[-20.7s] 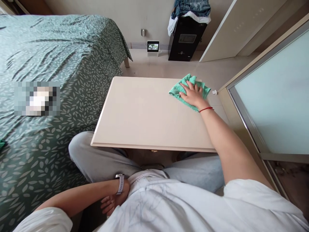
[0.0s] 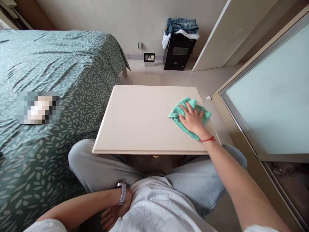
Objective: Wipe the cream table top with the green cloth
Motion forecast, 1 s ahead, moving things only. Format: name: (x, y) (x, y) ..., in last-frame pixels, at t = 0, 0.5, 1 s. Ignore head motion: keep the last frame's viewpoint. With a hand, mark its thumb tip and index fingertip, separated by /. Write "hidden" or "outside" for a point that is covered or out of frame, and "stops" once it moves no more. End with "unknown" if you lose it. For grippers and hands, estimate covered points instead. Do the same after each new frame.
green cloth: (190, 118) (152, 122) (131, 128)
right hand: (178, 114)/(177, 106) (140, 123)/(143, 111) (119, 132)/(120, 120)

